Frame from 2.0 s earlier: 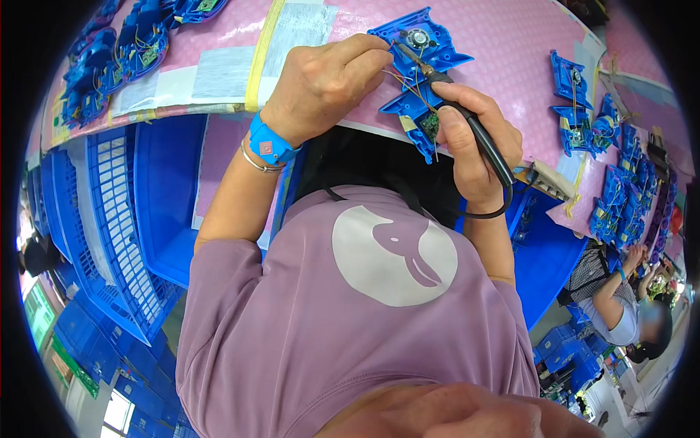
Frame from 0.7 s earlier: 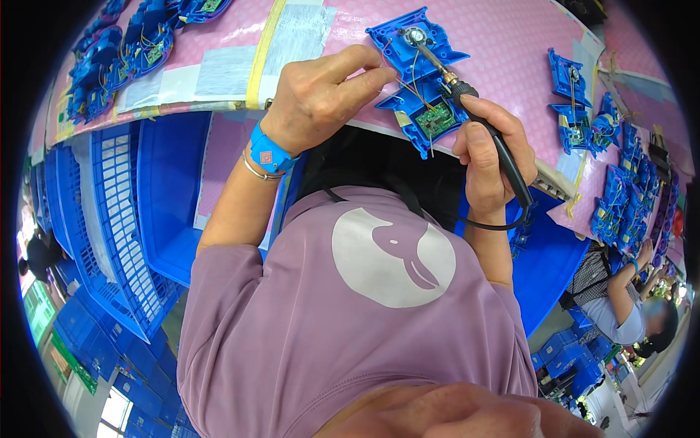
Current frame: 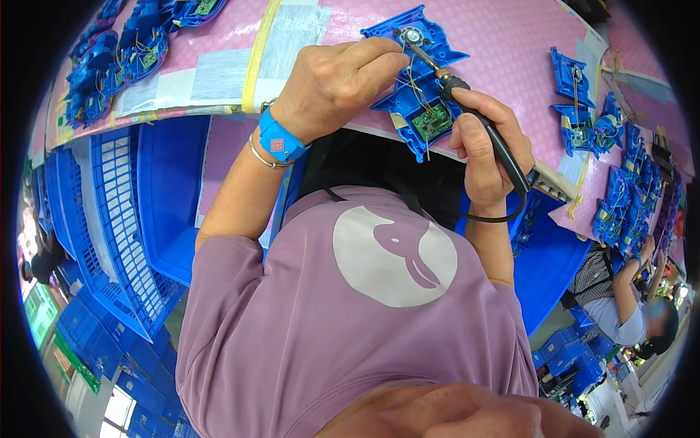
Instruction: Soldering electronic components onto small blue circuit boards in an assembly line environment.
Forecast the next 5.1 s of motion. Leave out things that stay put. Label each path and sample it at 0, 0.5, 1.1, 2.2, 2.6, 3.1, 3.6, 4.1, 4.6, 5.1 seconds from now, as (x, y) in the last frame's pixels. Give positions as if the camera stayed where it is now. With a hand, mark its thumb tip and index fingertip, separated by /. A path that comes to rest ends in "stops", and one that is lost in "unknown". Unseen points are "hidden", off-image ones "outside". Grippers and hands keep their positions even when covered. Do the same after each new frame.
black soldering iron: (474, 113) (489, 115) (494, 117) (529, 127) (565, 166) (620, 151) (605, 127) (507, 64) (481, 109) (479, 102)
blue wired toy shell assembly: (416, 80) (414, 81) (415, 81) outside outside stops
blue wired toy shell assembly: (573, 101) (573, 101) (573, 101) (573, 101) (573, 101) (573, 101) (553, 96) (413, 86) (421, 76) (412, 76)
blue wired toy shell assembly: (609, 124) (609, 124) (609, 124) (609, 124) (609, 124) (601, 125) (586, 107) (473, 60) (493, 59) (493, 59)
left hand: (392, 74)/(404, 58) (391, 77)/(400, 62) (390, 79)/(401, 63) outside outside unknown
right hand: (464, 117)/(460, 87) (481, 127)/(480, 95) (487, 129)/(486, 99) (524, 139)/(523, 117) (559, 152)/(563, 135) (615, 128)/(630, 133) (585, 118)/(613, 112) (483, 84)/(506, 51) (436, 143)/(469, 107) (424, 152)/(458, 99)

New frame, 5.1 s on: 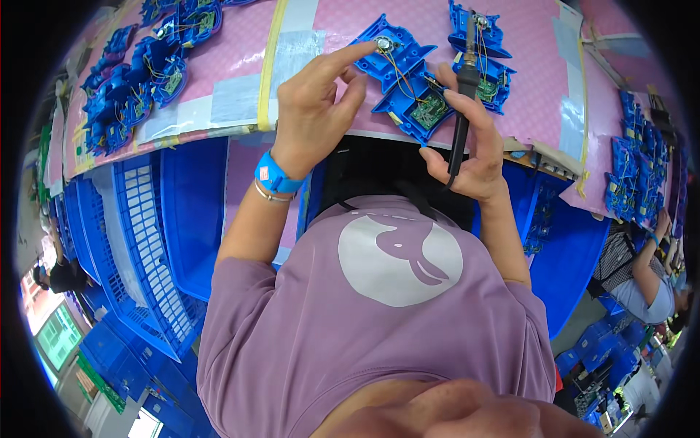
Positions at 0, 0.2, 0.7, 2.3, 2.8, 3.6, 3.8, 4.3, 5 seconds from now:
black soldering iron: (466, 93) (481, 94) (456, 84) (445, 97) (455, 100) (433, 99) (431, 99) (430, 99) (436, 95)
left hand: (353, 82)/(362, 49) (372, 68)/(385, 50) (336, 72)/(372, 48) unknown
right hand: (426, 149)/(445, 93) (429, 151)/(466, 90) (405, 124)/(434, 78) (443, 111)/(431, 87) (452, 116)/(448, 87) (427, 111)/(418, 87) (425, 111)/(416, 86) (424, 107)/(416, 82) (428, 104)/(424, 82)

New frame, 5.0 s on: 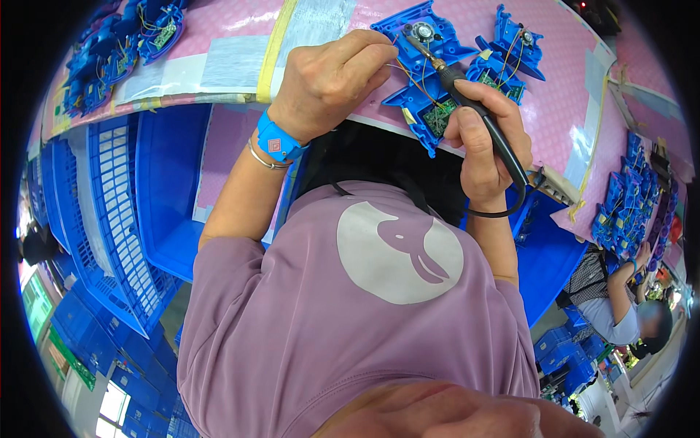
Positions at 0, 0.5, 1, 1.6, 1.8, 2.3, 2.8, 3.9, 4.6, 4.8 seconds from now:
black soldering iron: (469, 103) (465, 104) (472, 104) (483, 110) (485, 112) (491, 117) (491, 118) (493, 120) stops
left hand: (387, 66)/(389, 54) (387, 67)/(387, 57) (385, 65)/(385, 58) (381, 60)/(398, 51) (395, 81)/(405, 68) (390, 85)/(401, 70) (380, 79)/(397, 68) (378, 86)/(397, 71) (381, 89)/(391, 79) (382, 87)/(397, 78)
right hand: (459, 111)/(459, 86) (459, 110)/(456, 81) (461, 115)/(463, 88) (476, 125)/(478, 97) (477, 128)/(479, 100) (487, 132)/(488, 100) (486, 134)/(488, 99) (488, 136)/(490, 101) (492, 138)/(492, 103) (493, 139)/(493, 104)

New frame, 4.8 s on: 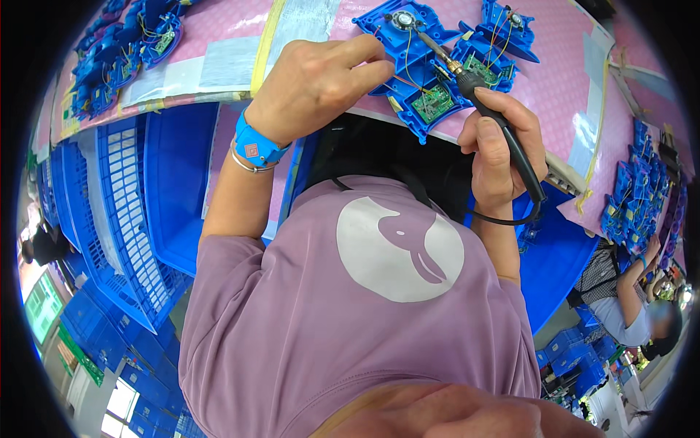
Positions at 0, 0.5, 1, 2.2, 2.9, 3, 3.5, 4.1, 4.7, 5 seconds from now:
black soldering iron: (487, 105) (477, 99) (469, 86) (469, 90) (482, 94) (483, 96) (483, 97) (511, 108) (536, 119) (543, 120)
blue wired toy shell assembly: (413, 68) (413, 66) (411, 65) (412, 65) (411, 65) (412, 65) (411, 65) (414, 65) outside outside
left hand: (372, 78)/(385, 68) (377, 67)/(398, 53) (381, 63)/(399, 46) (381, 67)/(399, 45) (379, 66)/(397, 46) (380, 66)/(398, 46) (381, 67)/(398, 46) (375, 101)/(395, 80) outside outside
right hand: (484, 121)/(483, 86) (473, 112)/(470, 81) (464, 98)/(462, 70) (465, 104)/(463, 77) (477, 111)/(476, 80) (477, 111)/(475, 81) (477, 114)/(477, 81) (508, 128)/(511, 90) (536, 133)/(537, 103) (542, 135)/(543, 107)

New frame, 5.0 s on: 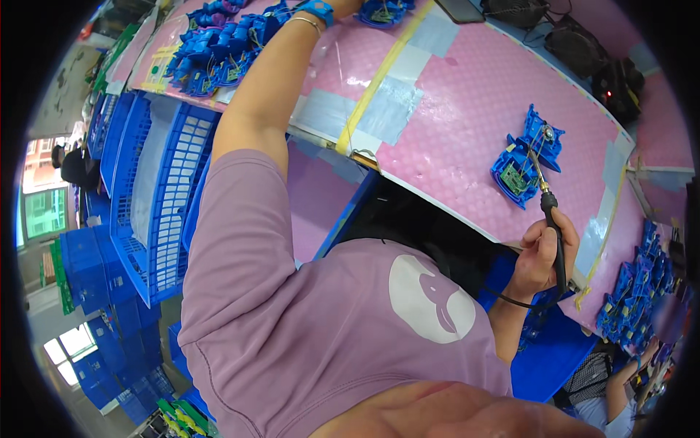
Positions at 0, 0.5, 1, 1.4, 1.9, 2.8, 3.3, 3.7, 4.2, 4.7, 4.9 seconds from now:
black soldering iron: (552, 219) (559, 190) (552, 205) (554, 215) (517, 201) (510, 199) (507, 197) (512, 199) (499, 190) stops
blue wired toy shell assembly: (383, 9) (394, 18) (394, 18) (394, 18) hidden hidden hidden hidden hidden hidden hidden
blue wired toy shell assembly: (528, 155) (529, 157) (521, 177) (526, 174) (475, 165) stops
left hand: outside (498, 118)/(516, 120) (473, 175)/(492, 166) (514, 149)/(522, 141) (399, 136)/(417, 124) (443, 128)/(456, 103) (448, 128)/(458, 106) (439, 126)/(450, 102) (437, 127)/(448, 103) (439, 127)/(448, 102) (425, 126)/(436, 104)
right hand: (549, 232)/(555, 209) (532, 192)/(557, 177) (522, 208)/(552, 190) (531, 214)/(555, 200) (501, 204)/(512, 189) (508, 207)/(508, 185) (503, 203)/(505, 182) (510, 213)/(513, 188) (493, 195)/(493, 174) (488, 194)/(488, 175) (487, 194)/(487, 177)

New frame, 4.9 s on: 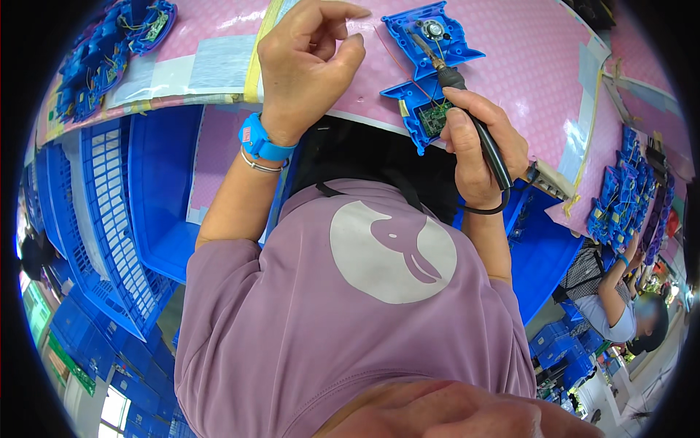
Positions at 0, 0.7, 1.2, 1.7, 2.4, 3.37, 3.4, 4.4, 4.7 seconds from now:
black soldering iron: (465, 104) (460, 108) (471, 103) (467, 103) hidden (492, 120) (492, 120) (483, 106) (485, 107)
left hand: (352, 40)/(361, 9) (383, 60)/(392, 48) (384, 60)/(392, 49) (384, 61)/(393, 47) (386, 62)/(393, 49) (397, 77)/(405, 64) (396, 77)/(404, 64) (401, 67)/(423, 53) (403, 66)/(423, 53)

